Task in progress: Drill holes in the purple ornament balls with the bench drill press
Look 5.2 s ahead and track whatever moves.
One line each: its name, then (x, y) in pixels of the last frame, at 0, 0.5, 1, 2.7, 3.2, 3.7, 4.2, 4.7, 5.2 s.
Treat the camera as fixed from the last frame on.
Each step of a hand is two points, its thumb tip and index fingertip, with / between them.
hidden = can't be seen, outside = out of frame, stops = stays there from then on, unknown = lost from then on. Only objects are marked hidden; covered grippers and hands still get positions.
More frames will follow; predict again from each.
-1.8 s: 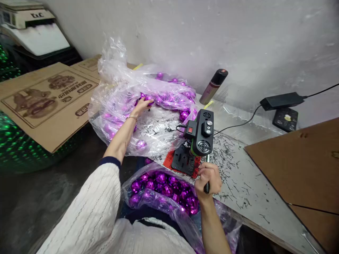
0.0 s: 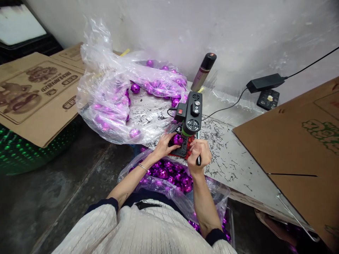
purple ornament ball: (135, 88) (135, 88) (135, 88) hidden (157, 117) (176, 137) (180, 140) stops
right hand: (196, 145)/(190, 152) (194, 149)/(188, 152) (193, 151)/(187, 153) (196, 148)/(189, 153) (202, 141)/(193, 151) (201, 141)/(193, 150) (200, 143)/(192, 149) (193, 150)/(186, 152) (194, 151)/(187, 153)

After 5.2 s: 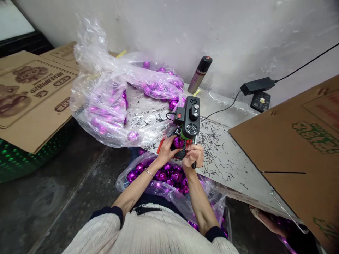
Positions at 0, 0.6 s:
black drill press lever: (194, 161) (207, 154)
right hand: (194, 153)/(187, 156) (205, 141)/(196, 150)

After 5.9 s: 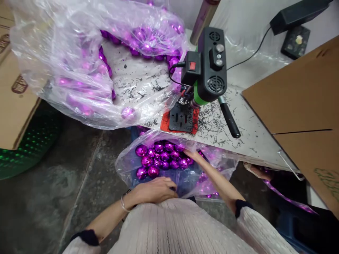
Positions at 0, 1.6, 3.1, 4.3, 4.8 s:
large clear plastic bag of purple balls: (101, 60) (101, 60) (107, 39) (84, 21) (126, 67)
clear plastic bag of purple balls: (169, 164) (173, 162) (173, 157) stops
left hand: (174, 195)/(177, 199) (169, 203)/(169, 202) outside (78, 18)/outside (72, 37)/(74, 36)
right hand: (182, 148)/(180, 148) (163, 161)/(162, 157) outside unknown

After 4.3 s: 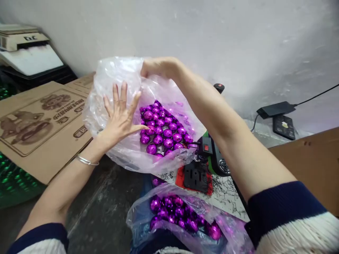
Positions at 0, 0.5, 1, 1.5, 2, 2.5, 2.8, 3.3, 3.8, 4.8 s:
purple ornament ball: hidden hidden hidden hidden hidden hidden (164, 133) (183, 167) (195, 169) (198, 172)
black drill press lever: (245, 202) (245, 202) (245, 202) (245, 202) (245, 202) (245, 202) (245, 202) (245, 202) (245, 202) (229, 207)
large clear plastic bag of purple balls: (146, 120) (155, 129) (159, 126) (156, 126) (159, 130) (160, 126) stops
left hand: (141, 115)/(136, 91) (128, 113)/(129, 111) (143, 130)/(136, 117) (162, 162)/(165, 150) (163, 160)/(167, 155) (167, 145)/(174, 138) (169, 139)/(166, 129) (182, 166)/(181, 163) (198, 176)/(193, 163) (201, 178)/(197, 164)

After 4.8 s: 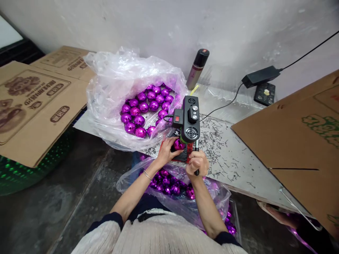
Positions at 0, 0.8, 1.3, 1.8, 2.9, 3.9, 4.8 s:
purple ornament ball: (151, 131) (151, 131) (151, 131) hidden (178, 144) (179, 145) (163, 159)
black drill press lever: (197, 167) (199, 169) (203, 167) (202, 168) (210, 165) (193, 167) (206, 165)
left hand: (182, 150)/(179, 138) (183, 150)/(180, 137) (158, 149)/(160, 140) unknown
right hand: (194, 162)/(189, 163) (199, 159)/(191, 163) (200, 155)/(192, 163) (199, 155)/(192, 163) (203, 150)/(197, 159) (192, 161)/(187, 163) (204, 152)/(194, 160)

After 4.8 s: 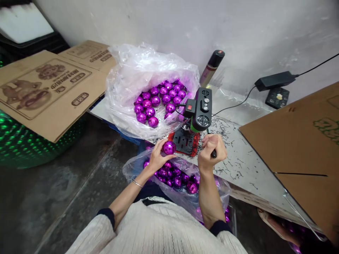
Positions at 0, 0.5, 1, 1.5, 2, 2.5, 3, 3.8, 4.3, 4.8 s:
purple ornament ball: (169, 148) (167, 155) hidden hidden hidden hidden hidden hidden hidden hidden
purple ornament ball: (153, 122) (153, 122) (154, 122) (158, 123) (179, 138) (183, 139) (185, 138) (186, 139) (186, 138) hidden
black drill press lever: (213, 151) (211, 152) (210, 153) (212, 153) (215, 151) (214, 152) (206, 155) (202, 156) (209, 156) (209, 153)
left hand: (175, 156)/(168, 140) (171, 164)/(167, 147) (156, 123)/(153, 115) (159, 124)/(157, 118) (182, 142)/(177, 132) (186, 145)/(183, 132) (188, 144)/(185, 131) (188, 144)/(185, 132) (188, 146)/(186, 132) (162, 126)/(159, 117)
right hand: (212, 138)/(202, 147) (210, 140)/(200, 148) (208, 140)/(200, 149) (209, 140)/(201, 148) (211, 138)/(203, 146) (209, 139)/(202, 146) (203, 145)/(196, 150) (200, 151)/(194, 152) (208, 144)/(199, 150) (207, 142)/(199, 150)

